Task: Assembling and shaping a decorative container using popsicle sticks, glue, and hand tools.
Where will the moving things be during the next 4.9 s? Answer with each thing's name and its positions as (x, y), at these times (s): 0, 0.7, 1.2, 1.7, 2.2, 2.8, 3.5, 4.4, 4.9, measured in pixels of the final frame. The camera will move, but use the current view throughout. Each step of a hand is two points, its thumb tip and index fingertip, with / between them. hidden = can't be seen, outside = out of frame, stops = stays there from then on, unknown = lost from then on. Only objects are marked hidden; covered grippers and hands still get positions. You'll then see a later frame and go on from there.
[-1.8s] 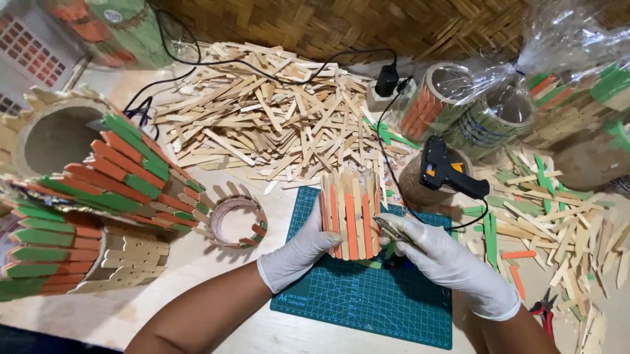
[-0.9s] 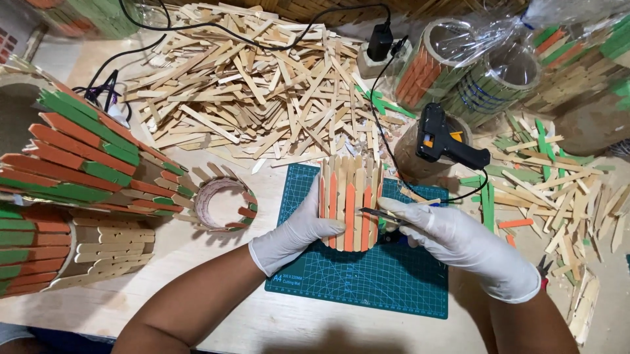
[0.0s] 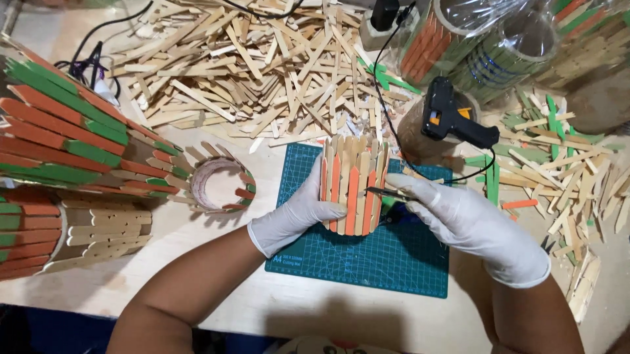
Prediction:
right hand: (415, 210)/(394, 180) (406, 214)/(393, 192) (406, 216)/(395, 195) (415, 216)/(395, 197) (413, 208)/(400, 192) (405, 207)/(391, 181) (410, 208)/(395, 184) (401, 203)/(387, 182) (393, 212)/(384, 186)

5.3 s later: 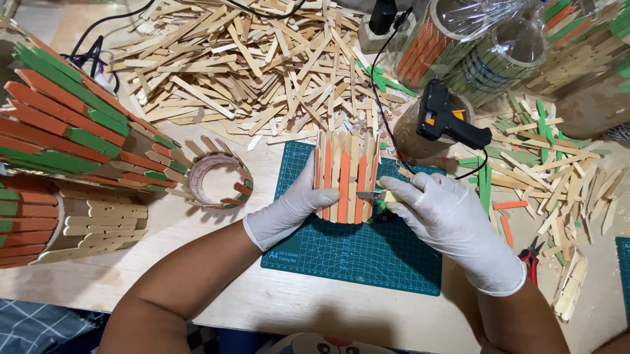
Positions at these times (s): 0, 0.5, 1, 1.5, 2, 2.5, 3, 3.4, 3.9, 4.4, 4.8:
pale yellow utility knife: (384, 196) (386, 195) (395, 200) (396, 199) (388, 202) (384, 200) (383, 200) (382, 197) (391, 181) (385, 197) (384, 197)
right hand: (393, 203)/(383, 180) (394, 200)/(386, 175) (401, 211)/(385, 182) (401, 214)/(394, 190) (395, 217)/(387, 187) (393, 209)/(390, 181) (386, 205)/(389, 186) (384, 204)/(383, 185) (389, 191)/(395, 175) (394, 199)/(389, 200) (395, 196)/(388, 200)

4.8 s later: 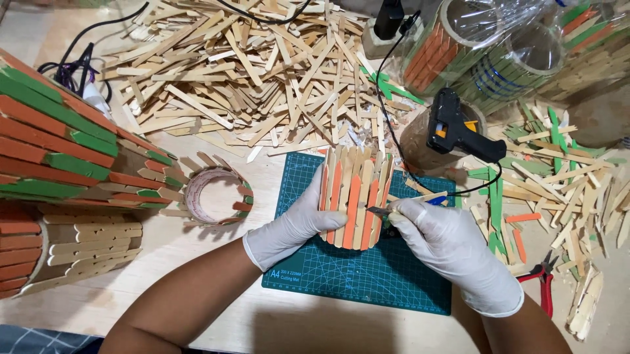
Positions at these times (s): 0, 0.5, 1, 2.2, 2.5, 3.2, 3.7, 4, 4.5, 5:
left hand: (347, 226)/(342, 155) (347, 223)/(343, 153) (348, 225)/(343, 153) (344, 224)/(346, 156) (343, 221)/(345, 155) (339, 215)/(340, 154) (341, 219)/(342, 157) (341, 221)/(343, 155) (342, 223)/(344, 157) (345, 226)/(345, 157)
right hand: (402, 215)/(395, 219) (403, 214)/(392, 219) (403, 216)/(393, 220) (398, 210)/(393, 217) (396, 212)/(388, 211) (387, 220)/(393, 203) (385, 223)/(387, 207) (391, 221)/(391, 206) (387, 225)/(389, 209) (394, 219)/(398, 201)

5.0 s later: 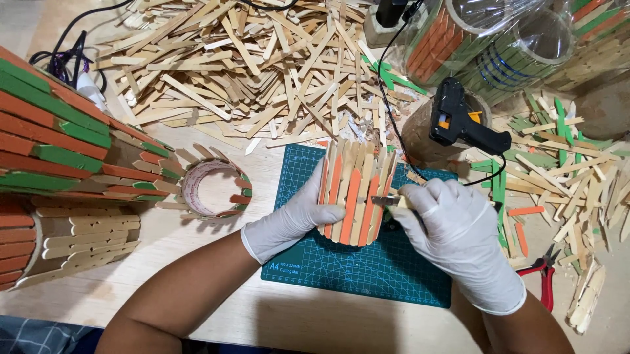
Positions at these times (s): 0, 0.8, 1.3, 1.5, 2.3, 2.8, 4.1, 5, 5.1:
small tube container clad in orange and plain popsicle sticks: (355, 194) (351, 188) (353, 184) (354, 191) (361, 213) (362, 205) (349, 180) (356, 178) (355, 176)
pale yellow utility knife: (397, 202) (392, 259) (378, 280) (377, 283) (409, 263) (397, 241) (420, 263) (467, 238) (471, 236)
left hand: (347, 217)/(349, 145) (335, 211)/(341, 151) (332, 207)/(329, 152) (331, 207)/(339, 161) (354, 240)/(340, 175) (350, 242)/(340, 164) (325, 205)/(346, 165) (357, 218)/(324, 143) (357, 223)/(326, 146)
right hand: (398, 210)/(403, 192) (401, 263)/(391, 263) (387, 280)/(383, 273) (383, 289)/(380, 278) (408, 270)/(404, 261) (395, 257)/(384, 240) (416, 278)/(393, 262) (462, 239)/(442, 221) (465, 236)/(449, 218)

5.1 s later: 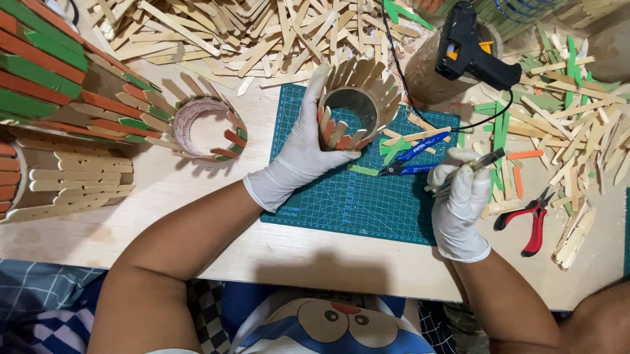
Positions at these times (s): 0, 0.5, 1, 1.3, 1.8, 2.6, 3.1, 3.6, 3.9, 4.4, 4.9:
pale yellow utility knife: (474, 167) (481, 151) (408, 192) (393, 188) (394, 193) (422, 200) (426, 185) (418, 181) (399, 169) (381, 172) (380, 178)
short light green popsicle stick piece: (363, 170) (363, 170) (364, 158) (353, 167) (364, 171) (370, 168) (366, 167) (366, 163) (362, 154) (362, 158) (364, 163)
left hand: (357, 159)/(325, 70) (338, 197)/(346, 160) (354, 168)/(362, 149) (350, 173)/(345, 163) (360, 179)/(366, 171) (360, 183)/(375, 172) (359, 183)/(376, 164) (360, 183)/(381, 161) (356, 170)/(376, 163) (354, 166)/(371, 172) (354, 169)/(365, 178)
right hand: (469, 167)/(453, 151) (470, 163)/(462, 127) (410, 201)/(386, 174) (400, 195)/(371, 184) (399, 203)/(372, 190) (407, 196)/(402, 182) (421, 189)/(403, 173) (406, 186)/(385, 157) (409, 178)/(387, 147) (391, 184)/(366, 154) (388, 190)/(370, 161)

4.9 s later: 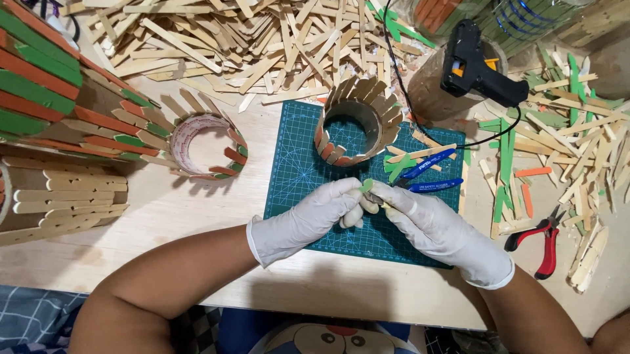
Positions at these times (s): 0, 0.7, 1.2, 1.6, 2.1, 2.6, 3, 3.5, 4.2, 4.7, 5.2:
pale yellow utility knife: (382, 203) (385, 209) (388, 209) (391, 208) (389, 210) (389, 211) (389, 210) (390, 213) stops
short light green popsicle stick piece: (365, 187) (366, 195) (369, 194) (372, 195) (370, 198) (371, 198) (370, 196) (371, 200) stops
left hand: (355, 194)/(367, 203) (365, 204)/(369, 219) (367, 205)/(369, 221) (367, 204)/(370, 224) (367, 207)/(369, 227) (366, 209)/(375, 225) (366, 209)/(377, 222) (367, 213)/(378, 224) stops
right hand: (391, 215)/(371, 185) (393, 218)/(372, 191) (398, 219)/(373, 191) (397, 217)/(375, 188) (395, 222)/(373, 192) (394, 217)/(373, 189) (394, 219)/(374, 191) (395, 223)/(374, 197) (398, 222)/(377, 204) stops

